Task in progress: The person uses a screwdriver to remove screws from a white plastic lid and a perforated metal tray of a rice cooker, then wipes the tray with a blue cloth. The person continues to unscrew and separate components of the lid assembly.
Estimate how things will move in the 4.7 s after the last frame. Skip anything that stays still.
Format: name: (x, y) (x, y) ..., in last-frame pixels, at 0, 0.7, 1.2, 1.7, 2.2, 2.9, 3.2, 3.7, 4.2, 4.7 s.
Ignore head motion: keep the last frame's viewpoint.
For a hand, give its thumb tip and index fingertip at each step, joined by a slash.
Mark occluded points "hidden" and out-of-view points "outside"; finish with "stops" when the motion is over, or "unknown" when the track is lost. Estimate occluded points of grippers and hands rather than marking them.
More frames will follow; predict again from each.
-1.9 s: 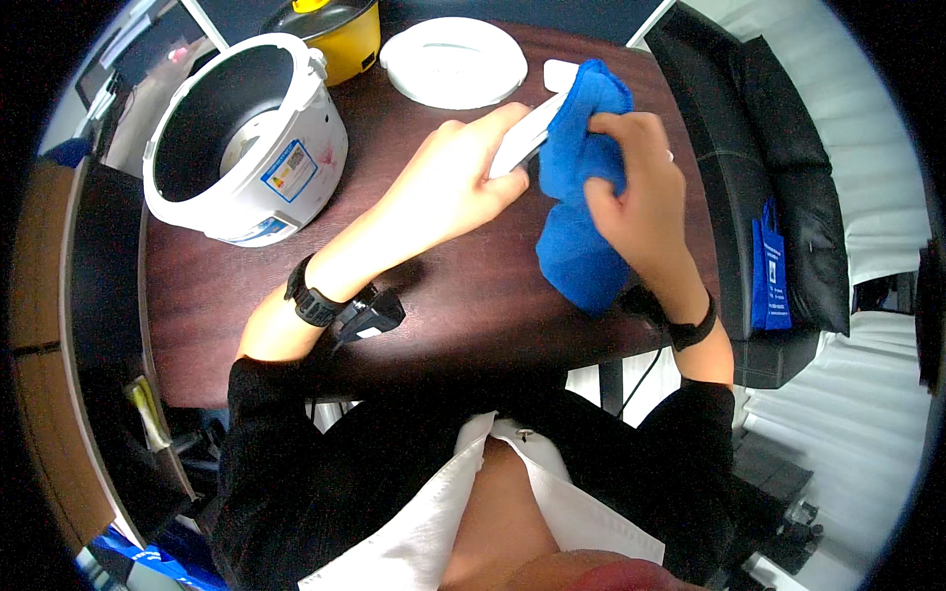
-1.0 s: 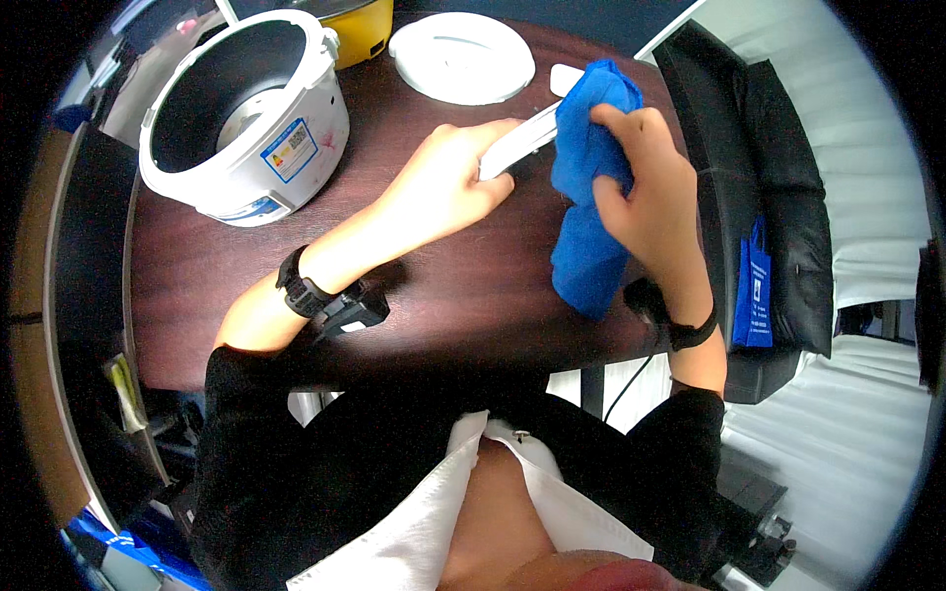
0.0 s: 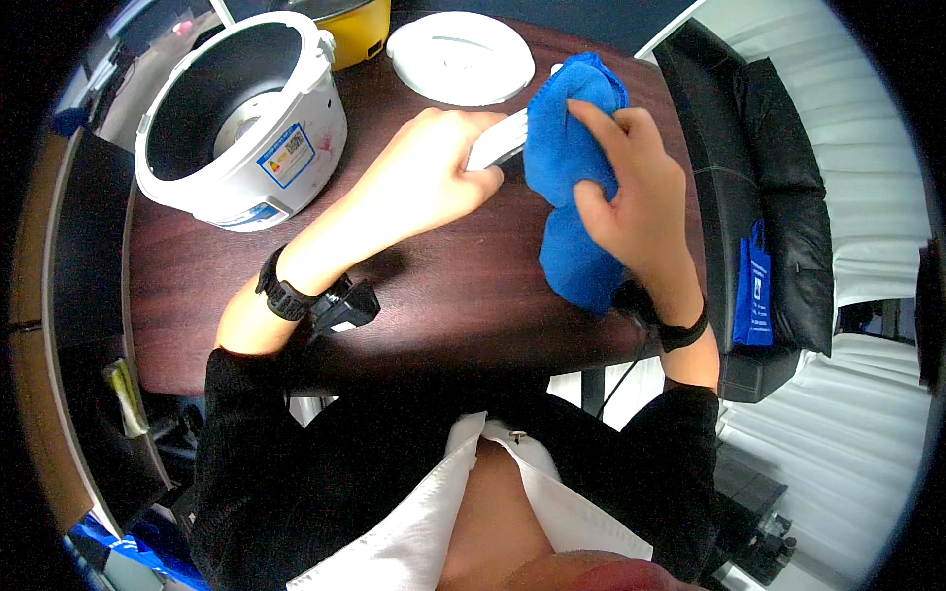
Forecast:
blue cloth: (569, 180) (545, 172) (665, 203) (609, 260) (621, 219) (470, 101) (454, 160) (556, 116) (499, 161) (518, 216)
perforated metal tray with white rim: (506, 137) (483, 141) (537, 145) (564, 140) (493, 122) (480, 132) (484, 122) (474, 141) (468, 122) (471, 157)
left hand: (489, 171)/(510, 140) (491, 164)/(503, 133) (498, 193)/(558, 172) (476, 161)/(562, 111) (433, 72)/(435, 37) (439, 58)/(458, 29) (433, 48)/(445, 21) (436, 56)/(445, 28) (440, 53)/(432, 4) (450, 67)/(471, 37)
right hand: (594, 175)/(579, 113) (578, 174)/(537, 108) (700, 168)/(681, 140) (668, 164)/(641, 146) (670, 144)/(696, 123) (443, 165)/(446, 105) (476, 230)/(453, 192) (582, 126)/(559, 80) (507, 224)/(491, 204) (502, 122)/(491, 81)

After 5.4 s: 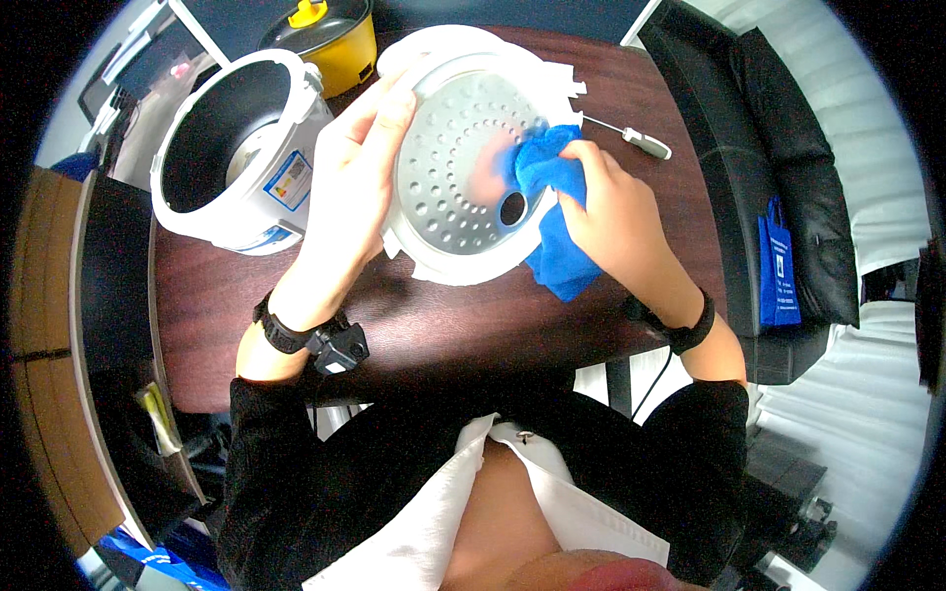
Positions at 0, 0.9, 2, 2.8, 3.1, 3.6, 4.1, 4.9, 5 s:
blue cloth: (559, 207) (531, 175) (494, 193) (579, 163) (556, 162) (548, 192) (554, 182) (709, 244) (688, 249)
perforated metal tray with white rim: (473, 160) (466, 149) (456, 123) (461, 129) (461, 151) (459, 171) (452, 167) (369, 121) (340, 122)
left hand: (407, 90)/(428, 64) (407, 73)/(426, 34) (379, 54)/(408, 26) (394, 81)/(397, 45) (437, 114)/(433, 54) (427, 155)/(449, 83) (412, 151)/(448, 86) (313, 112)/(298, 68) (272, 125)/(247, 85)
right hand: (563, 191)/(571, 155) (521, 85)/(536, 36) (530, 260)/(478, 217) (570, 107)/(553, 57) (522, 104)/(520, 36) (525, 91)/(526, 54) (539, 83)/(550, 61) (728, 180)/(743, 159) (687, 195)/(700, 163)

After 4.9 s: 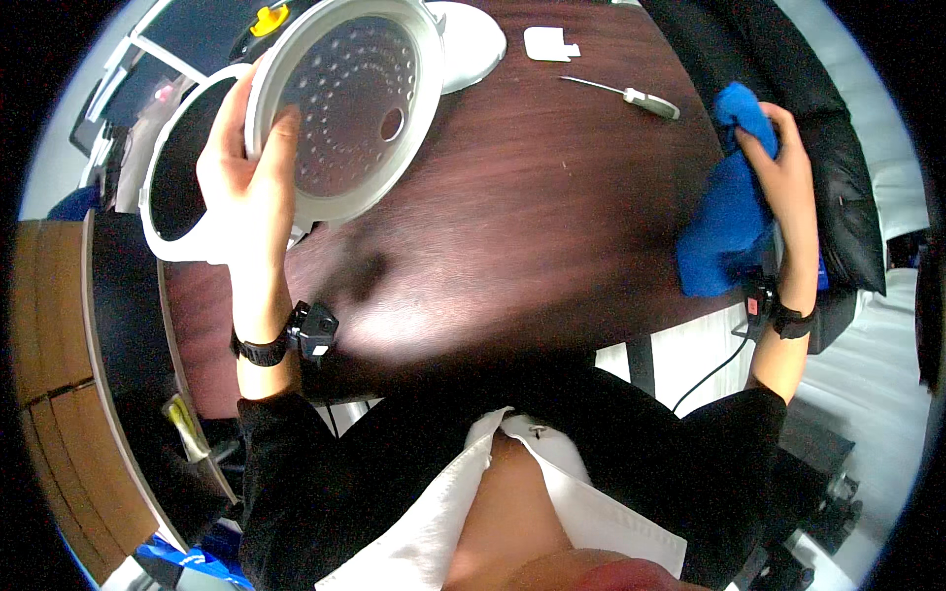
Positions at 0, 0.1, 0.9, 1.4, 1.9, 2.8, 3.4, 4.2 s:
blue cloth: (732, 199) (710, 207) (667, 235) (668, 233) (658, 198) stops
perforated metal tray with white rim: (347, 106) (316, 112) (247, 159) (239, 149) (365, 296) (357, 282) (364, 272) (374, 276)
left hand: (286, 108)/(265, 67) (246, 128)/(215, 95) (168, 172)/(129, 165) (163, 198)/(122, 175) (370, 317)/(404, 285) (336, 332)/(370, 273) (342, 356)/(366, 286) (395, 368)/(392, 257)
right hand: (743, 130)/(756, 106) (703, 149)/(712, 114) (671, 245)/(675, 204) (667, 247)/(675, 203) (629, 214)/(610, 224) (607, 44)/(618, 34) (530, 2)/(549, 4) outside

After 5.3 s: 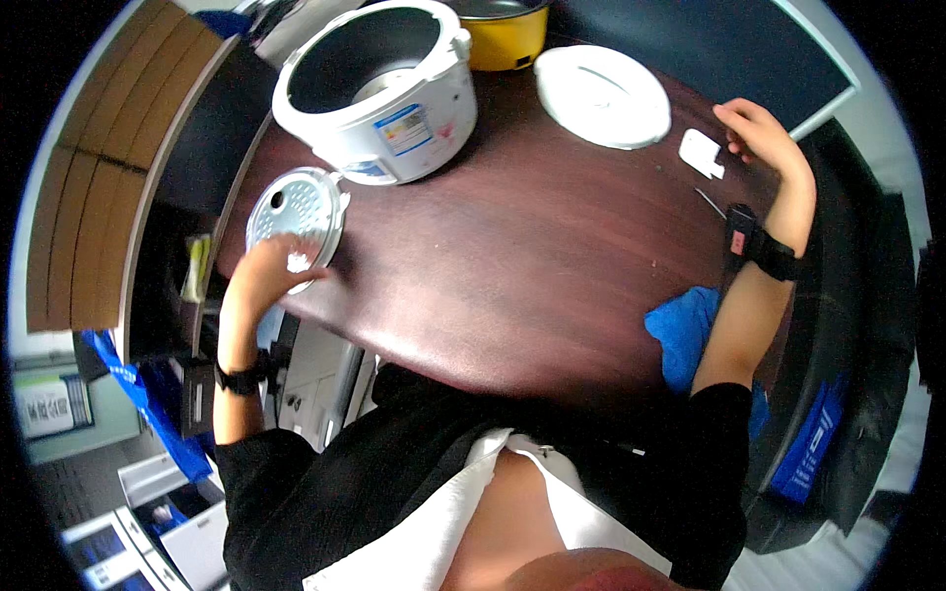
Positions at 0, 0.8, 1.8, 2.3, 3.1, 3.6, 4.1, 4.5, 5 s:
white plastic lid: (602, 96) (604, 104) (594, 144) (596, 143) (585, 137) (569, 107) (557, 110) (556, 111) (573, 110)
screwdriver with white and grey handle: (711, 204) (711, 204) (747, 245) (850, 103) (741, 69) (691, 105) (647, 188) (637, 184) (630, 197)
left hand: (328, 277)/(310, 244) (644, 123)/(623, 81) (585, 62)/(616, 107) (580, 51)/(627, 100) (581, 99)/(604, 74) (529, 63)/(565, 35) (527, 58)/(571, 31) (527, 56)/(560, 29) (546, 52)/(569, 30)
right hand: (715, 110)/(718, 119) (715, 116)/(725, 121) (747, 267)/(759, 262) (864, 105)/(831, 92) (732, 64)/(713, 82) (680, 99)/(688, 142) (639, 186)/(642, 212) (638, 181)/(622, 203) (637, 188)/(614, 215)

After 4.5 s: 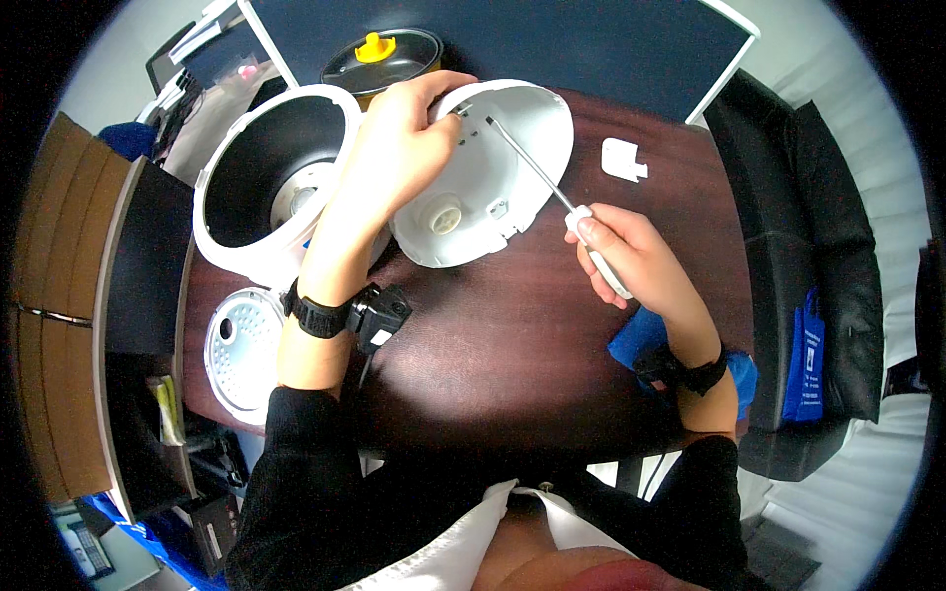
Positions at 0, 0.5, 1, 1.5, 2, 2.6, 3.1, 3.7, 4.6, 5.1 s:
white plastic lid: (485, 173) (502, 167) (506, 166) (524, 162) (520, 159) (525, 158) (522, 156) (521, 147) (523, 155) (518, 147)
screwdriver with white and grey handle: (578, 219) (575, 234) (580, 236) (592, 223) (576, 231) (575, 238) (577, 240) (586, 239) (634, 208) (602, 229)
left hand: (446, 125)/(470, 86) (463, 116)/(479, 85) (478, 141)/(507, 88) (488, 177)/(493, 98) (473, 196)/(480, 133) (462, 197)/(477, 146) (460, 203)/(474, 144) (468, 210)/(469, 138) (457, 211)/(470, 135) (448, 206)/(457, 130)
right hand: (583, 220)/(571, 244) (585, 228)/(569, 259) (587, 230)/(572, 261) (607, 214)/(589, 248) (591, 218)/(573, 253) (590, 227)/(565, 258) (596, 221)/(562, 257) (608, 212)/(573, 258) (619, 216)/(640, 216) (624, 205)/(595, 256)

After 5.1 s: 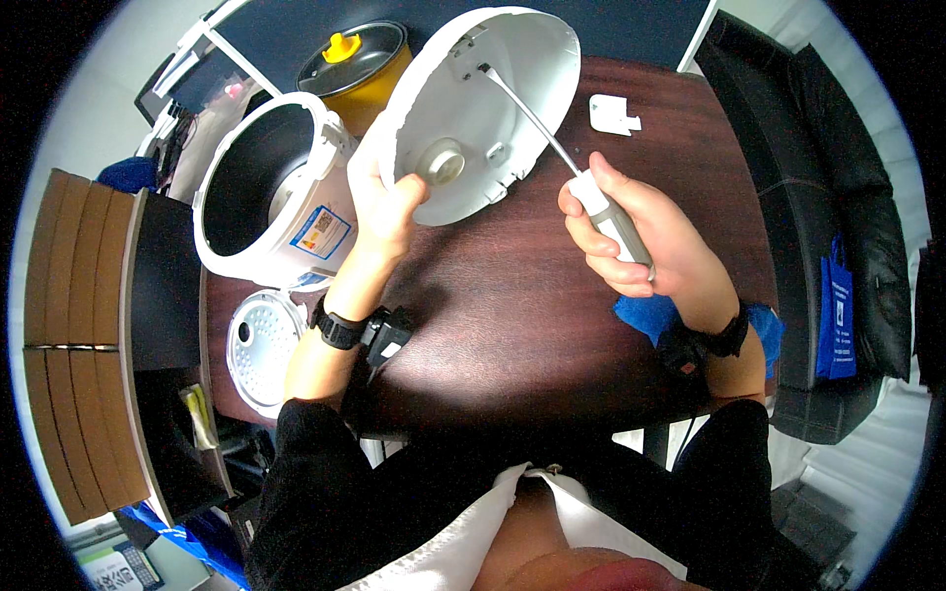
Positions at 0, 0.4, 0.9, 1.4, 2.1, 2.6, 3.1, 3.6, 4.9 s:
white plastic lid: (480, 115) (484, 119) (486, 120) (484, 123) (483, 124) (482, 126) (484, 124) (479, 140) (482, 137)
screwdriver with white and grey handle: (585, 186) (594, 167) (569, 199) (613, 159) (578, 201) (607, 167) (589, 194) (631, 166) (579, 185)
left hand: (419, 185)/(419, 111) (423, 190)/(423, 114) (421, 177)/(424, 124) (428, 191)/(429, 123) (425, 191)/(422, 123) (421, 200)/(424, 128) (414, 186)/(421, 118) (423, 186)/(439, 118) (423, 157)/(436, 115)
right hand: (597, 156)/(573, 214) (571, 177)/(598, 177) (578, 170)/(553, 223) (589, 171)/(617, 159) (587, 166)/(573, 231) (585, 179)/(610, 177) (590, 174)/(583, 226) (605, 178)/(634, 163) (588, 158)/(575, 212)

